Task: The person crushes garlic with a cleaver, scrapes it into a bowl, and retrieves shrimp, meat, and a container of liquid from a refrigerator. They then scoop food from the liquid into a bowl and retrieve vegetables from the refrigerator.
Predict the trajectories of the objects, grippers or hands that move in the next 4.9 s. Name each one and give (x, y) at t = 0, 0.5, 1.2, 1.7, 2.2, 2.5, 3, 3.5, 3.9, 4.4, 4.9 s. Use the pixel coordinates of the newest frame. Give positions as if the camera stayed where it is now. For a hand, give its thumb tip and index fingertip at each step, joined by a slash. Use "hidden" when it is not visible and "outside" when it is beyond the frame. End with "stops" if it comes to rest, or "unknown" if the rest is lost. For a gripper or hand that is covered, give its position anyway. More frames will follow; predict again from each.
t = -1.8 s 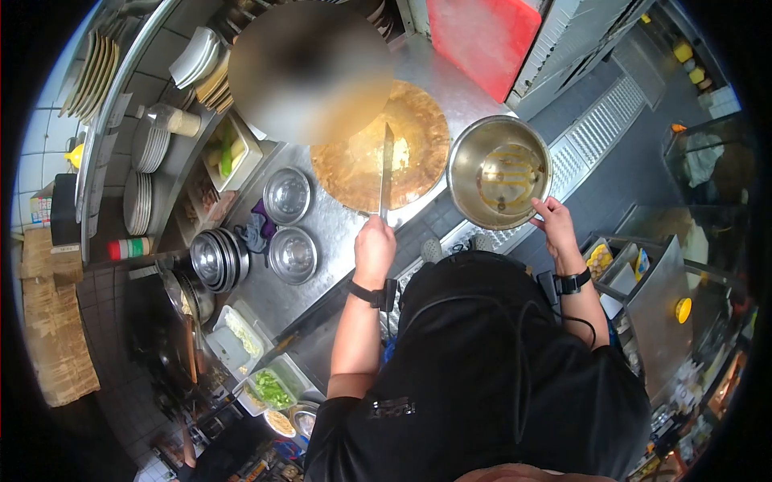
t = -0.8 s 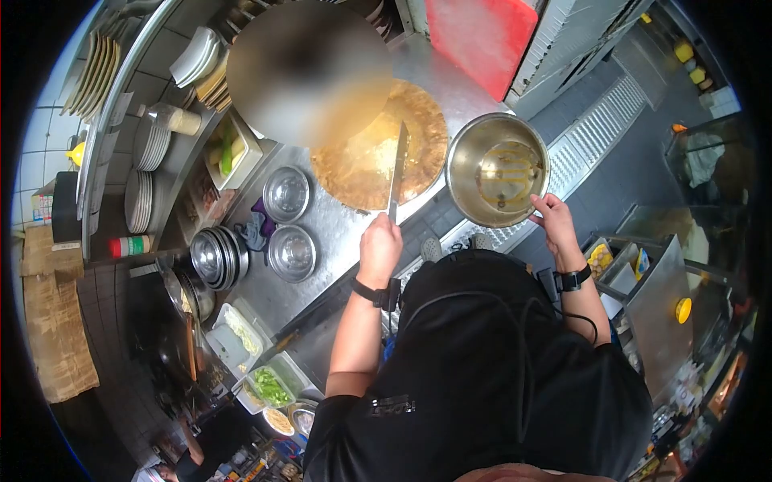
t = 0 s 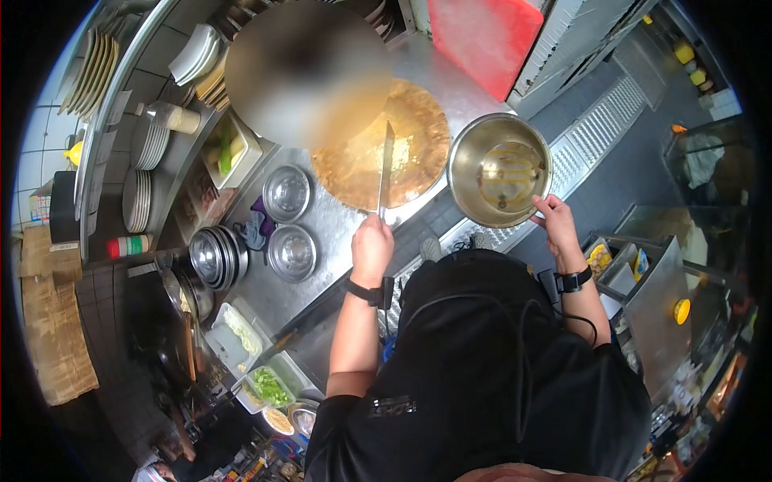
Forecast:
steel cleaver with wooden handle: (386, 170) (381, 169) (394, 170) (396, 170) (384, 169) (368, 173) (355, 162) (489, 166) (494, 187) (448, 155) (465, 178)
large steel mixing bowl: (499, 170) (500, 171) (506, 172) (508, 172) (506, 169) (507, 173) (512, 160) (535, 166) (559, 159) (584, 161) (569, 160)
minced garlic: (393, 153) (393, 153) (393, 153) (393, 153) (393, 153) (393, 153) (393, 153) (539, 179) (560, 169) (577, 171) (559, 169)
left hand: (383, 224)/(379, 227) (379, 225)/(376, 228) (387, 223)/(383, 227) (389, 224)/(386, 226) (384, 224)/(380, 230) (369, 226)/(366, 231) (363, 210)/(363, 211) (461, 219)/(461, 208) (444, 227)/(463, 201) (415, 212)/(421, 194) (430, 219)/(433, 217)
right hand: (535, 197)/(542, 210) (536, 197)/(542, 209) (536, 198)/(539, 209) (536, 197)/(538, 208) (537, 195)/(541, 207) (536, 199)/(542, 210) (536, 187)/(541, 199) (546, 190)/(545, 199) (579, 189)/(563, 188) (602, 199)/(584, 194) (591, 197)/(573, 192)

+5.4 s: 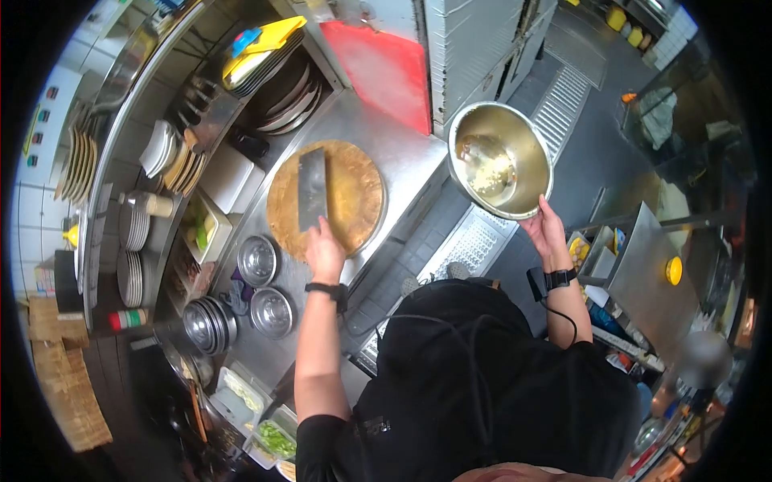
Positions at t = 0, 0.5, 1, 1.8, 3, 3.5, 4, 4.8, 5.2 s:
large steel mixing bowl: (501, 160) (401, 226) (318, 436) outside outside outside outside hidden hidden
minced garlic: (493, 177) (368, 277) outside outside outside outside hidden hidden hidden
left hand: (331, 239)/(322, 221) (348, 277)/(357, 268) (365, 454)/(362, 448) outside (375, 439)/(373, 431) (365, 403)/(361, 403) (290, 354)/(292, 354) (296, 313)/(295, 308) (350, 302)/(351, 301)
right hand: (542, 196)/(526, 193) (472, 202)/(459, 205) (329, 305)/(327, 313) (345, 429)/(341, 422) outside (395, 480)/outside (395, 275)/(399, 270) (401, 291)/(412, 287) (469, 279)/(480, 272)

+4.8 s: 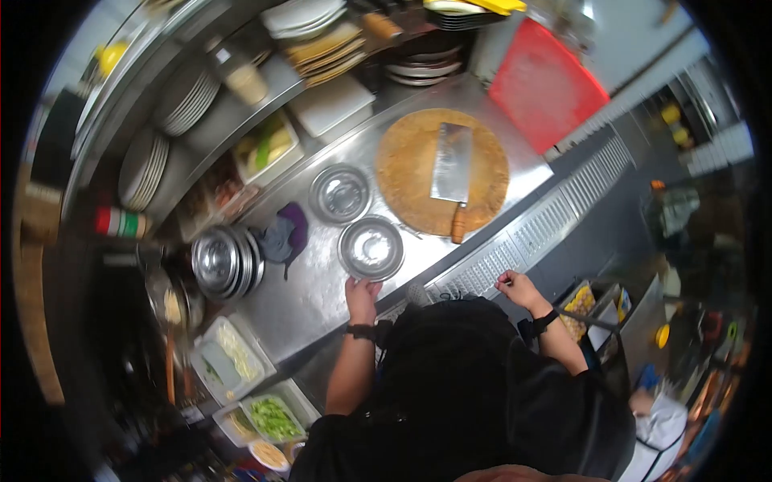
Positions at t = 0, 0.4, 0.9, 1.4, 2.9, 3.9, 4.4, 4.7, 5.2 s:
small steel bowl: (370, 249) (370, 249) (370, 249) (371, 248) (641, 251) (685, 223) (686, 218) (686, 215) (687, 210)
grey refrigerator door with blue lining: hidden hidden hidden hidden (647, 54) (647, 54) (656, 65) (661, 73) (669, 85)
left hand: (367, 278)/(362, 272) (441, 283)/(440, 281) (523, 252)/(522, 254) (388, 275)/(390, 278) (604, 209)/(604, 199) (657, 95)/(660, 89) unknown
right hand: (496, 285)/(503, 284) (547, 291)/(553, 288) (603, 286)/(604, 286) (610, 252)/(608, 252) (634, 270)/(630, 267) (675, 235)/(672, 237) unknown

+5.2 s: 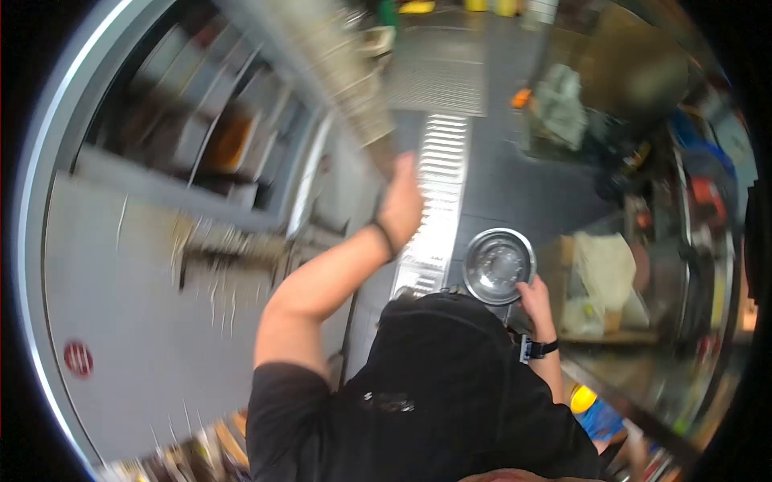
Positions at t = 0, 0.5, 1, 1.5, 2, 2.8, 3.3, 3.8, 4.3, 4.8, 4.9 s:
small steel bowl: (499, 266) (434, 222) (362, 157) (299, 149) (300, 241) (367, 387) (525, 381) (518, 380) hidden hidden hidden
grey refrigerator door with blue lining: (326, 66) (413, 74) (386, 18) stops
white tub of diced meat: hidden (214, 194) (214, 194) (214, 194) (214, 194) hidden hidden (226, 196) (227, 168) (273, 136) (279, 132)
left hand: (414, 200)/(410, 178) (423, 190)/(418, 169) (294, 186)/(292, 187) (318, 195)/(317, 188) (336, 281)/(334, 279) (406, 372)/(404, 374) (509, 365)/(523, 360) (449, 372)/(452, 367) (257, 227)/(240, 223) (190, 155)/(179, 155) (187, 156)/(178, 157)
right hand: (520, 283)/(521, 276) (471, 232)/(469, 224) (405, 168)/(406, 168) (340, 147)/(346, 157) (299, 171)/(296, 167) (248, 194)/(240, 195) (234, 198)/(235, 204) (219, 193)/(217, 199) (238, 150)/(238, 156) (305, 111)/(301, 118) (311, 107)/(306, 114)

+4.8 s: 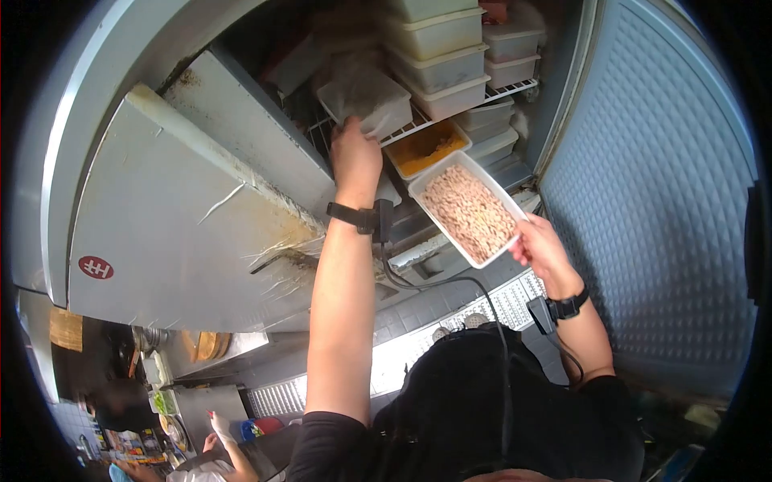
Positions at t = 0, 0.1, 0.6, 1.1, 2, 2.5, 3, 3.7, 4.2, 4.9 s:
white tub of diced meat: (468, 210) (476, 215) (431, 168) (366, 114) (357, 107) stops
white tub covered in plastic film: (364, 102) (364, 101) (350, 68) (324, 23) hidden hidden hidden hidden hidden hidden
white plastic lid: (386, 190) (386, 190) (386, 190) (386, 190) (386, 190) (375, 186) (380, 169) (442, 143) stops
left hand: (371, 135)/(358, 120) (366, 134)/(356, 122) (342, 102)/(327, 101) (309, 35)/(297, 40) (301, 22)/(276, 10) (416, 169)/(360, 128) (405, 259)/(403, 235) (412, 165)/(397, 162) (405, 163)/(393, 152) (400, 164)/(399, 166)
right hand: (517, 226)/(507, 225) (526, 233)/(515, 229) (499, 178)/(489, 182) (404, 109)/(398, 114) (464, 174)/(459, 175) (391, 196)/(395, 205) (394, 167)/(398, 169) (466, 144)/(469, 149) (468, 135)/(463, 140) (465, 135)/(462, 142)

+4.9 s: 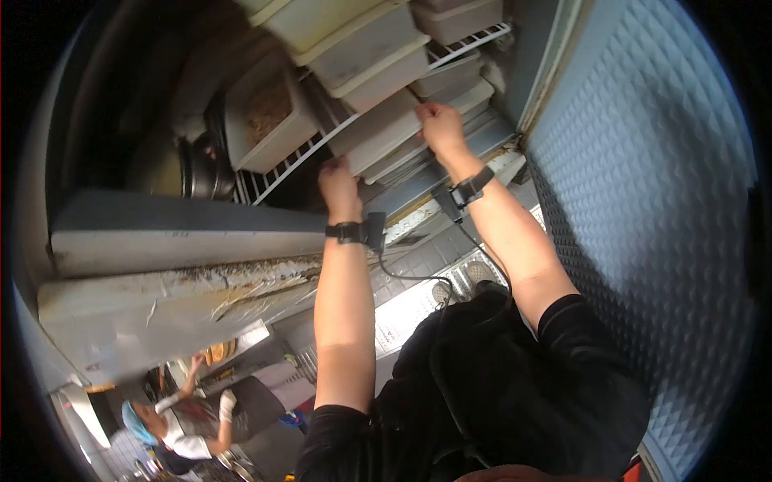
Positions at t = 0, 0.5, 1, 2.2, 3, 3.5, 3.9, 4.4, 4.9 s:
white tub of shrimp: (450, 78) (454, 90) (463, 91) (357, 190) (402, 250) (374, 233) (377, 251) (360, 259) (596, 9)
red and yellow food packet: outside outside outside outside outside outside outside outside (521, 169)
left hand: (343, 155)/(344, 155) (344, 155)/(344, 158) (353, 181)/(329, 174) (355, 303)/(321, 278) (393, 338)/(346, 287) (373, 336)/(367, 345) (355, 360)/(347, 370) (339, 375)/(330, 381) (555, 90)/(518, 78)
right hand: (417, 106)/(416, 113) (467, 65)/(480, 72) (497, 100)/(492, 96) (407, 198)/(408, 178) (484, 265)/(470, 219) (488, 266)/(481, 197) outside outside (564, 208)/(541, 186)

